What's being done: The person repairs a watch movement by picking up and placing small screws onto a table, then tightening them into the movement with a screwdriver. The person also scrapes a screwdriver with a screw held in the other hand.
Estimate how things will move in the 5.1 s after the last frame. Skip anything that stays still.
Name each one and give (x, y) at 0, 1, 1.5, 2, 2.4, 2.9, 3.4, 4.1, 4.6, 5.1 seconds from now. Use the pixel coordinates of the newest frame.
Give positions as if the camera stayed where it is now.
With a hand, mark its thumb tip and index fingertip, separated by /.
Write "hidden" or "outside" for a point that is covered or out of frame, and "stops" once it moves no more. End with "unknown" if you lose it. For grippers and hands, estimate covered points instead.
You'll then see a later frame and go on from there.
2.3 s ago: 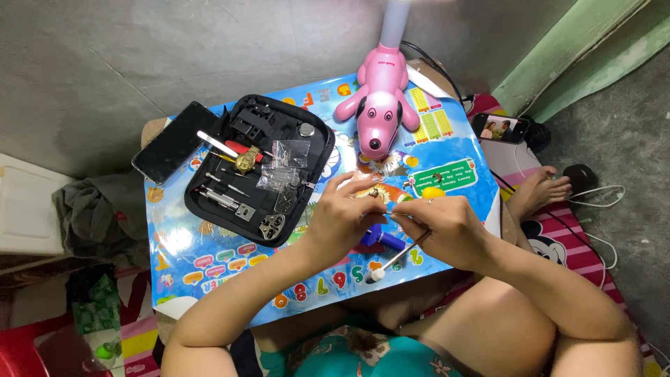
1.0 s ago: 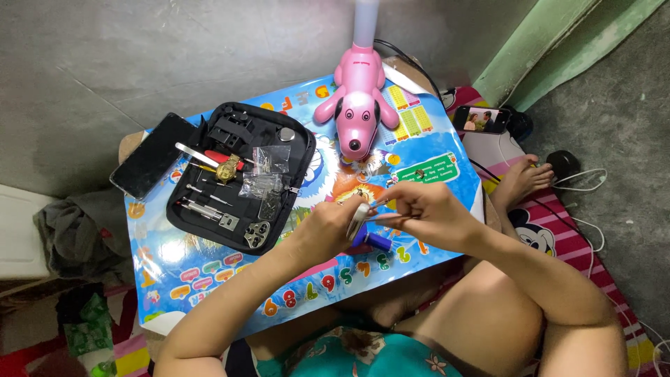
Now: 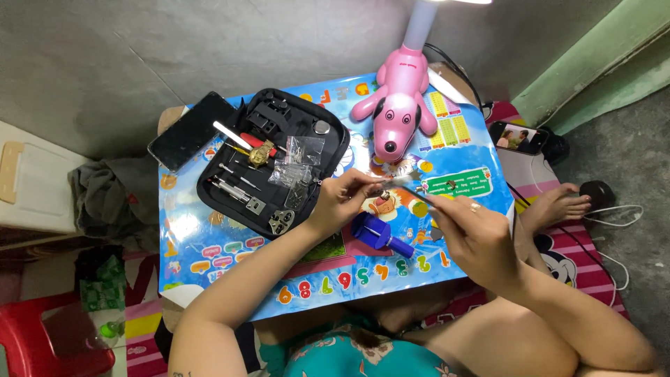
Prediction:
small watchmaker's hammer: (417, 194) (392, 187) (387, 187) (391, 199) (403, 199) (398, 199) (396, 199) (395, 199) (391, 194) (416, 191)
small metal watch band piece: (377, 188) (389, 199) hidden hidden hidden hidden hidden hidden hidden (378, 191)
left hand: (377, 184)/(380, 183) (393, 204)/(392, 198) (388, 200)/(389, 198) (393, 209)/(392, 204) (395, 209)/(394, 204) (393, 210)/(394, 206) (394, 209)/(394, 205) (392, 207)/(392, 205) (396, 205)/(398, 200) (376, 186)/(380, 184)
right hand: (439, 206)/(430, 201) (402, 192)/(392, 195) (401, 195)/(393, 192) (404, 205)/(395, 201) (408, 202)/(400, 202) (407, 202)/(400, 203) (405, 201)/(397, 202) (405, 202)/(397, 204) (409, 200)/(399, 198) (437, 203)/(427, 199)

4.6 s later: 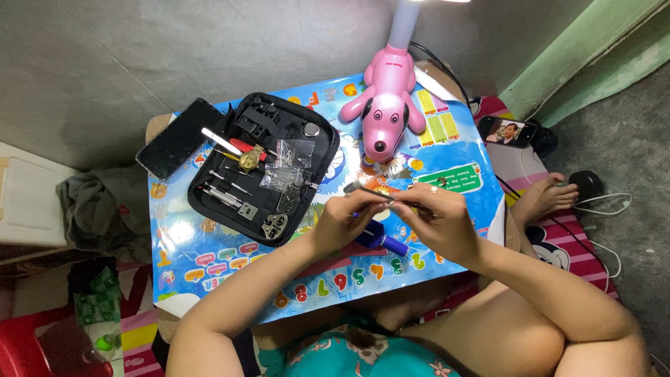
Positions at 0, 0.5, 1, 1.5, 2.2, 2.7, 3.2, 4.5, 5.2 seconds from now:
small watchmaker's hammer: (381, 195) (406, 190) (407, 191) (404, 197) (381, 179) (387, 172) (386, 180) (378, 186) (407, 186)
small metal watch band piece: hidden (369, 192) (369, 184) (370, 189) (382, 194) (386, 194) (384, 197) (379, 200) (371, 183)
left hand: (387, 206)/(389, 200) (367, 187)/(370, 185) (363, 184)/(366, 182) (368, 187)/(368, 185) (386, 200)/(388, 195) (384, 207)/(385, 193) (383, 204)/(387, 191) (378, 197)/(383, 195) (366, 184)/(368, 180)
right hand: (399, 200)/(390, 198) (427, 201)/(417, 198) (429, 205)/(422, 198) (428, 207)/(421, 204) (391, 192)/(381, 187) (393, 184)/(385, 183) (393, 188)/(384, 190) (389, 193)/(378, 194) (421, 197)/(412, 190)

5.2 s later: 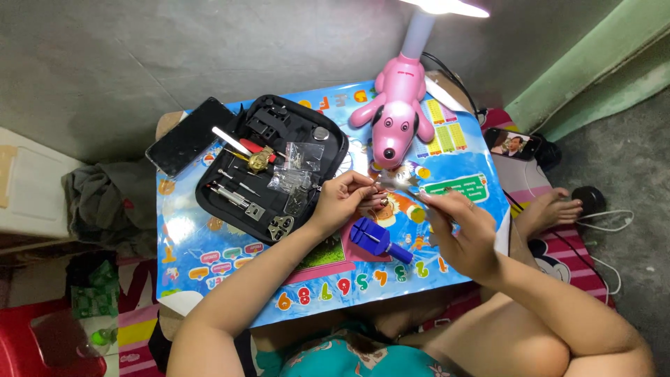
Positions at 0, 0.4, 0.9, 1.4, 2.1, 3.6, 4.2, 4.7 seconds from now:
small watchmaker's hammer: (416, 193) (416, 188) (402, 189) (371, 254) (375, 228) (391, 213) (412, 223) (405, 216)
blue watch link remover: (378, 240) (378, 240) (378, 240) (375, 232) (372, 214) (382, 221) stops
small metal watch band piece: (378, 188) (380, 187) (377, 188) (375, 212) (373, 201) (367, 207) (371, 209) (374, 207)
left hand: (373, 189)/(375, 185) (374, 189)/(376, 185) (375, 188)/(376, 183) (372, 216)/(373, 208) (373, 205)/(374, 201) (373, 213)/(371, 214) stops
right hand: (429, 205)/(421, 197) (440, 205)/(432, 198) (428, 196)/(418, 191) (383, 248)/(382, 238) (393, 229)/(387, 217) (419, 216)/(408, 214) (429, 220)/(419, 217) (428, 224)/(417, 220)

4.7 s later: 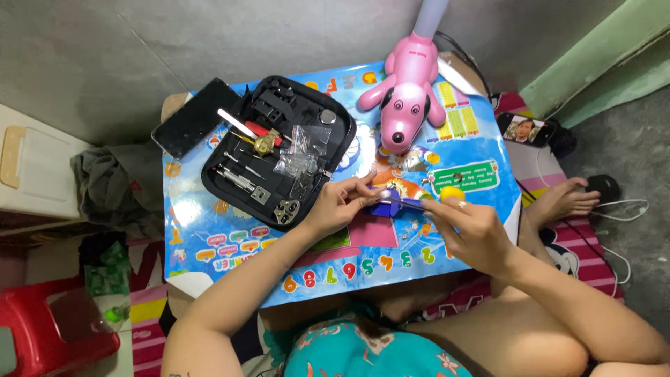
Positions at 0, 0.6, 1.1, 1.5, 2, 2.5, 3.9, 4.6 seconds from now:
small watchmaker's hammer: (412, 205) (425, 204) (412, 195) (366, 193) (364, 188) (365, 184) (413, 206) (412, 207)
right hand: (436, 214)/(425, 210) (441, 214)/(430, 206) (408, 206)/(405, 191) (380, 194)/(371, 194) (381, 192)/(376, 194) (378, 190)/(375, 190) (444, 220)/(433, 212) (442, 215)/(428, 211)

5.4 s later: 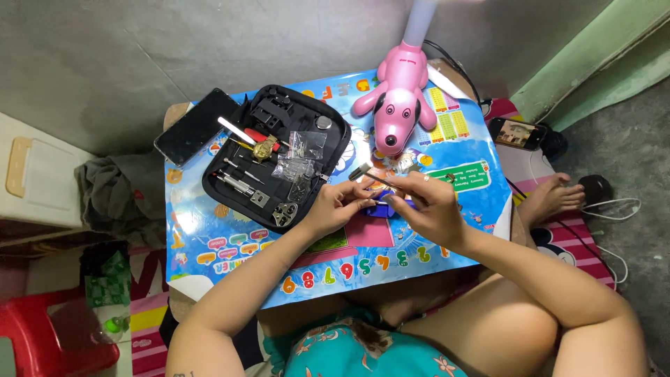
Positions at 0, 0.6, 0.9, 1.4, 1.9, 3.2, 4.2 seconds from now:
small watchmaker's hammer: (387, 184) (364, 187) (372, 180) (403, 157) (383, 155) (435, 155) (445, 149)
small metal watch band piece: (375, 196) (372, 196) (370, 197) (358, 179) (354, 176) (427, 176) (433, 175)
thin metal pin punch: hidden hidden hidden (405, 180) (373, 179) hidden hidden
left hand: (372, 204)/(369, 201) (369, 205)/(369, 199) (369, 205)/(368, 197) (359, 180)/(358, 176) (356, 181)/(352, 171) (419, 180)/(419, 180) (431, 187)/(442, 127)
right hand: (391, 195)/(386, 180) (378, 188)/(369, 189) (386, 181)/(378, 183) (410, 173)/(406, 172) (382, 172)/(376, 168) (436, 174)/(430, 171) (440, 173)/(438, 173)

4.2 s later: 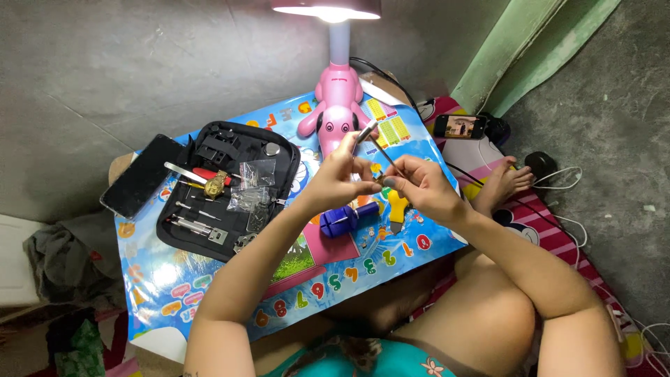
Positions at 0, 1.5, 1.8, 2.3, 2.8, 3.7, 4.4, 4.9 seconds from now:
small watchmaker's hammer: (385, 155) (452, 156) (451, 167) (442, 186) (434, 192) (434, 177) (433, 187) (439, 211)
small metal watch band piece: (379, 181) (412, 200) (411, 207) (407, 209) (408, 214) (411, 208) (407, 210) (402, 226)
left hand: (379, 192)/(378, 135) (395, 216)/(398, 195) (405, 224)/(404, 213) (408, 221)/(401, 215) (404, 217)/(402, 212) (405, 217)/(403, 212) (401, 216)/(404, 206) (402, 222)/(405, 220)
right hand: (385, 178)/(383, 178) (419, 193)/(422, 195) (418, 203)/(422, 200) (413, 209)/(416, 209) (417, 201)/(412, 206) (421, 201)/(416, 205) (419, 213)/(415, 216) (404, 234)/(410, 227)

